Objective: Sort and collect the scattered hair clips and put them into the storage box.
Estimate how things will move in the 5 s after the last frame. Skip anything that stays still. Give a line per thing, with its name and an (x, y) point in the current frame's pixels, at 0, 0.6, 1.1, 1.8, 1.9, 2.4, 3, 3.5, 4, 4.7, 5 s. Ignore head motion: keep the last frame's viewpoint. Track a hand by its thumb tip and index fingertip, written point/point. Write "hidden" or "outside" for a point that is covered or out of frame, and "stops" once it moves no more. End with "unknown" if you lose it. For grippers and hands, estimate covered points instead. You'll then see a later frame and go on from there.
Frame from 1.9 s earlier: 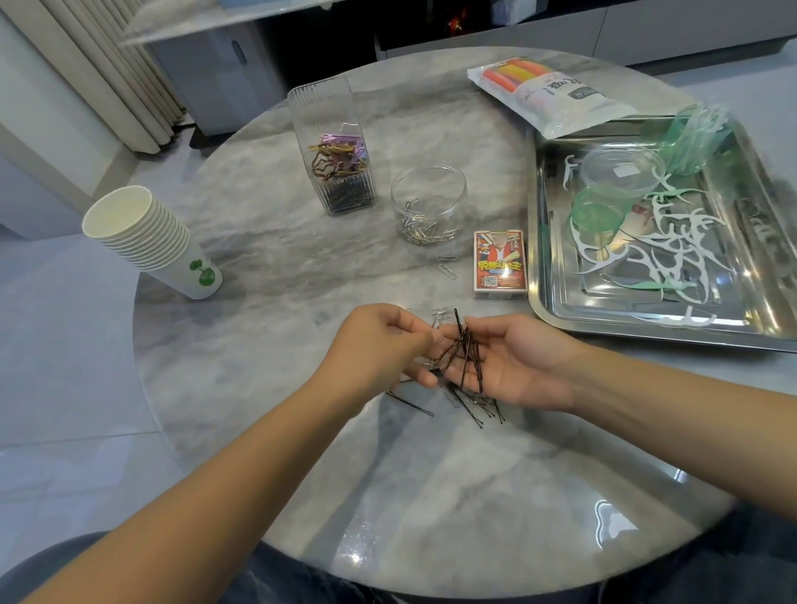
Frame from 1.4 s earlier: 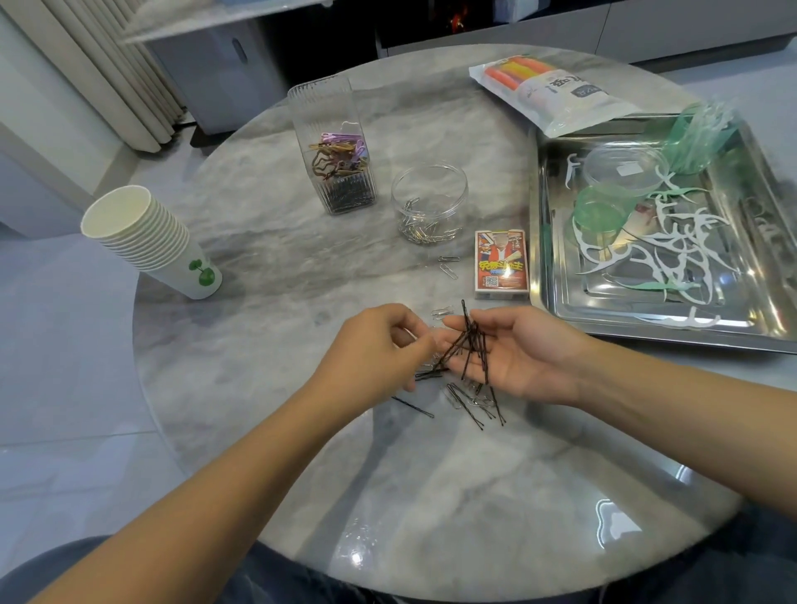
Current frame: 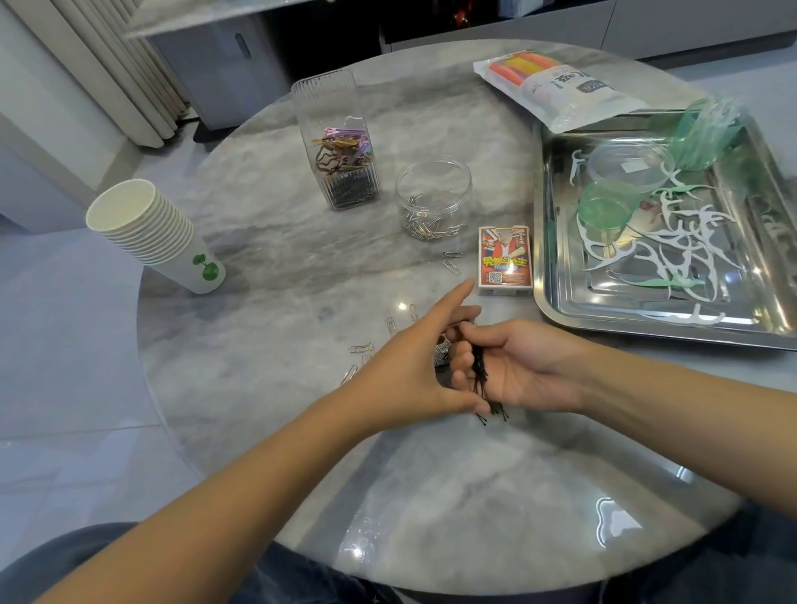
bunch of black bobby pins: (479, 370) (473, 355) (493, 355) (475, 360) (473, 357) (494, 346) (497, 347) (474, 346) (488, 352) (520, 354) (520, 355)
black bobby pin: hidden hidden (435, 369) (448, 355) (453, 359) hidden hidden hidden hidden hidden hidden
black bobby pin: (417, 402) (417, 402) (417, 402) (436, 387) (439, 385) (449, 377) (442, 350) (458, 339) hidden hidden hidden
left hand: (487, 411)/(476, 278) (478, 392)/(468, 272) (447, 387)/(448, 349) (454, 343)/(453, 344) (447, 333)/(448, 335) (426, 366)/(431, 361) (414, 356)/(409, 352) (450, 335)/(449, 366) (451, 305)/(446, 331) (436, 332)/(436, 331) (420, 336)/(428, 333)
right hand: (450, 327)/(446, 334) (445, 338)/(432, 337) (466, 331)/(459, 339) (456, 319)/(422, 340) (461, 314)/(428, 337) (470, 317)/(458, 326) (470, 320)/(460, 329) (475, 301)/(441, 327) (478, 312)/(459, 333) (504, 321)/(500, 327) (501, 324)/(492, 330)

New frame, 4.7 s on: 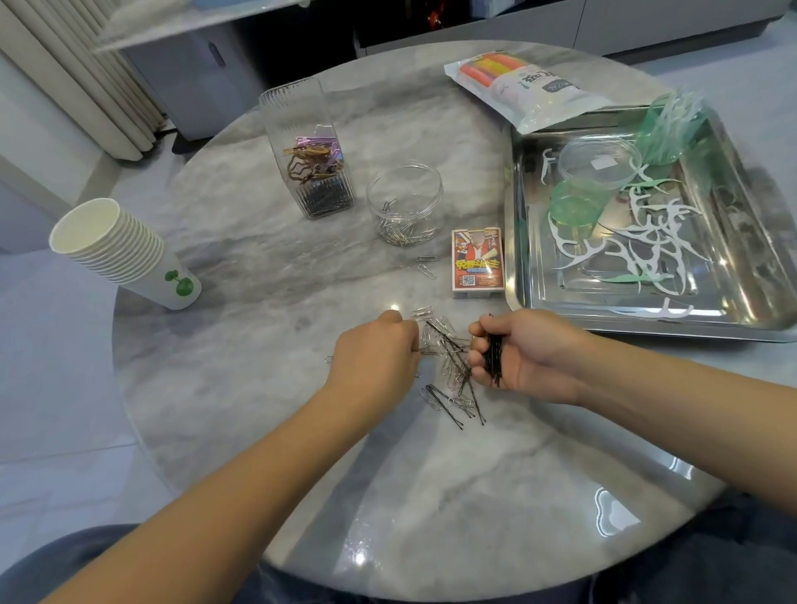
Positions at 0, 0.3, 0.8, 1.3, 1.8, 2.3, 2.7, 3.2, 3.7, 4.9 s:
bunch of black bobby pins: (494, 356) (495, 358) (498, 359) (497, 357) (477, 327) (474, 319) (469, 319) (488, 306) (483, 309) (488, 337)
pair of black bobby pins: (448, 342) (448, 342) (451, 361) (448, 343) (441, 338) (436, 338) (429, 343) (459, 332) (459, 340) hidden
left hand: (412, 338)/(412, 337) (396, 343)/(404, 340) (439, 348)/(445, 332) (419, 324)/(420, 327) (426, 341)/(423, 342) (404, 328)/(408, 323) (413, 327)/(415, 318) (457, 368)/(450, 362) (430, 333)/(434, 330) (445, 396)/(449, 378)
right hand: (479, 324)/(473, 330) (475, 327)/(465, 334) (477, 327)/(467, 336) (478, 324)/(466, 333) (445, 330)/(463, 338) (444, 322)/(449, 344) (437, 329)/(463, 344) (463, 320)/(487, 336) (459, 322)/(459, 333) (462, 300)/(458, 316)

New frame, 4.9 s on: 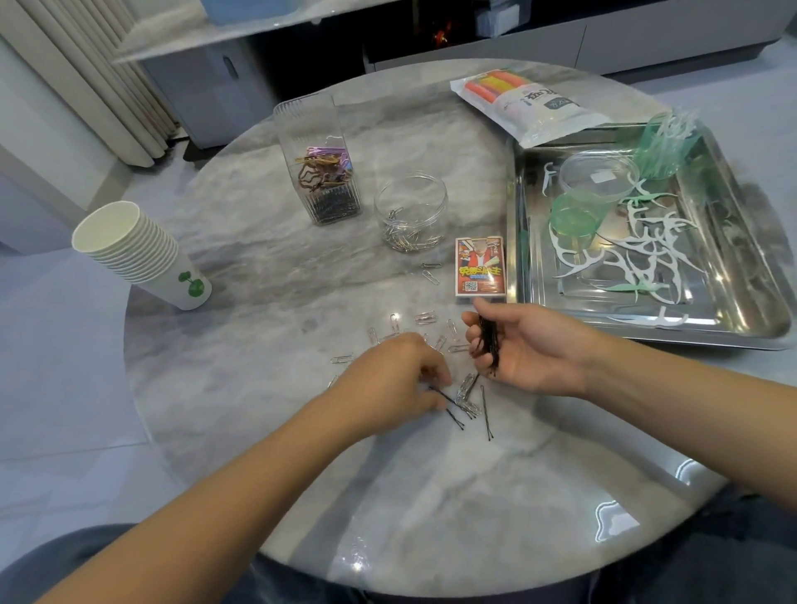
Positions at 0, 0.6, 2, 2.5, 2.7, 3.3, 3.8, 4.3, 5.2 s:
bunch of black bobby pins: (489, 340) (497, 347) (530, 374) (528, 375) (525, 375) (485, 337) (451, 318) (429, 297) (316, 174)
black bobby pin: (486, 412) (486, 412) (486, 412) (476, 406) (479, 398) (460, 312) hidden hidden hidden
left hand: (447, 397)/(450, 380) (429, 373)/(434, 373) (456, 361)/(459, 360) (457, 374)/(461, 370) (423, 386)/(442, 379) (444, 317)/(447, 316) (429, 297)/(440, 295) (410, 312)/(416, 296) (284, 213)/(289, 213)
right hand: (465, 305)/(461, 320) (468, 323)/(468, 326) (502, 356)/(495, 356) (501, 357)/(493, 357) (495, 357)/(492, 358) (479, 302)/(451, 319) (443, 297)/(419, 294) (421, 293)/(399, 284) (324, 162)/(319, 160)

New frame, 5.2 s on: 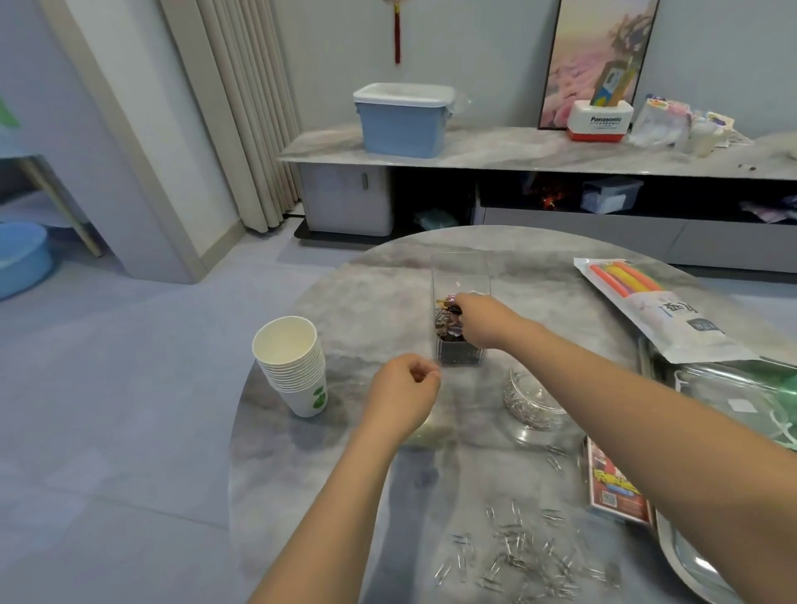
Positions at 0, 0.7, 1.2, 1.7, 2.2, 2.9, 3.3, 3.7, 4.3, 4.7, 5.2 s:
bunch of silver paper clips: (526, 554) (526, 554) (513, 536) (512, 553) (519, 552) (481, 562) (469, 530) (503, 516) (566, 391) (527, 392) (531, 405)
left hand: (434, 368)/(441, 371) (451, 418)/(462, 414) (496, 542)/(474, 477) (552, 487)/(557, 444) (518, 571)/(542, 528) (451, 494)/(468, 489) (452, 478)/(445, 480) (467, 461)/(462, 460) (490, 430)/(485, 409) (485, 428)/(482, 409) (480, 442)/(480, 425)
right hand: (466, 318)/(457, 312) (486, 402)/(469, 387) (549, 572)/(559, 501) (564, 539)/(550, 478) outside/(555, 518) outside/(474, 517) (477, 549)/(492, 548) (504, 489)/(519, 520) (564, 331)/(570, 366) (531, 339)/(536, 364) (554, 442)/(550, 434)

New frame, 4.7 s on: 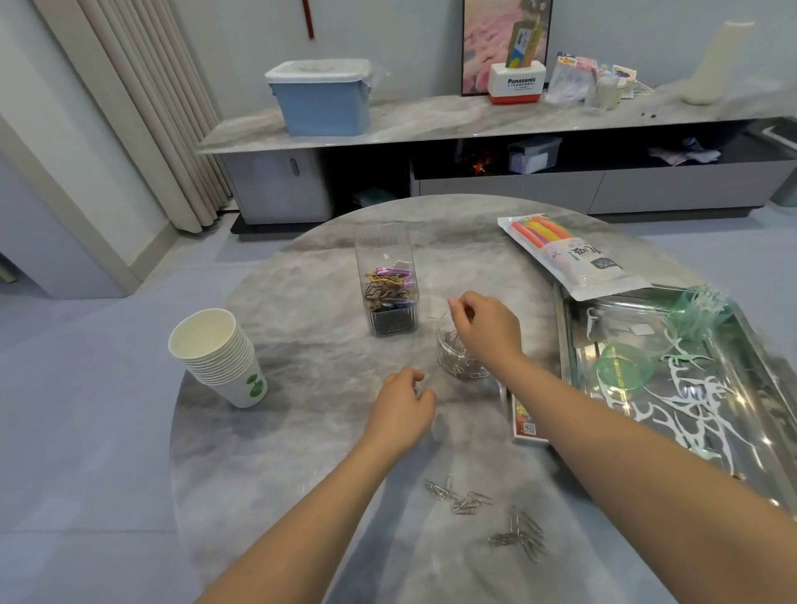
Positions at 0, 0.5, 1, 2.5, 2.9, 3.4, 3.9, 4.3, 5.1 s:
small bunch of silver paper clips: (488, 514) (488, 514) (488, 514) (471, 505) (490, 517) (490, 517) (490, 517) (490, 517) (483, 492)
left hand: (423, 386)/(420, 370) (420, 400)/(420, 385) (408, 373)/(403, 349) (442, 482)/(446, 453) (456, 497)/(457, 466) (459, 466)/(457, 439) (458, 486)/(465, 446) (458, 547)/(482, 453) (462, 495)/(467, 469)
right hand: (455, 297)/(463, 319) (480, 387)/(477, 381) (482, 446)/(474, 426) (478, 508)/(478, 491) (482, 483)/(484, 474) (469, 342)/(472, 341) (482, 346)/(474, 346) (514, 499)/(499, 460) (485, 515)/(483, 465)

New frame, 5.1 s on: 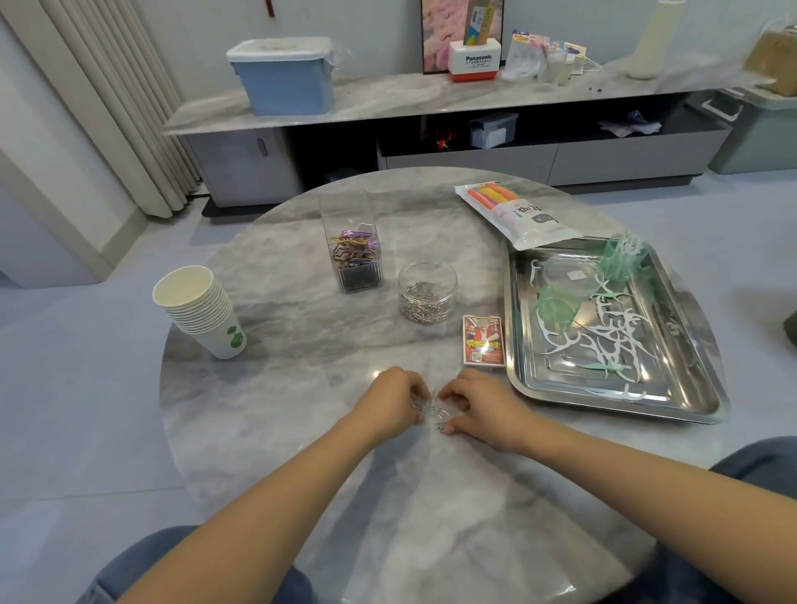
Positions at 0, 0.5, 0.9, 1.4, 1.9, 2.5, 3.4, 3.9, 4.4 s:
small bunch of silver paper clips: (438, 411) (436, 408) (432, 411) (457, 388) (470, 388) (473, 393) (438, 277) (428, 300) (428, 300)
left hand: (420, 413)/(424, 394) (412, 406)/(421, 403) (414, 412)/(423, 409) (423, 414)/(427, 405) (438, 413)/(452, 417) (444, 413)/(449, 406) (412, 278)/(411, 274) (455, 410)/(455, 403) (451, 425)/(455, 427)
right hand: (438, 425)/(437, 389) (432, 417)/(426, 391) (437, 409)/(435, 398) (458, 389)/(465, 392) (478, 390)/(493, 396) (483, 395)/(499, 404) (441, 274)/(445, 276) (459, 323)/(453, 324) (471, 359)/(463, 358)

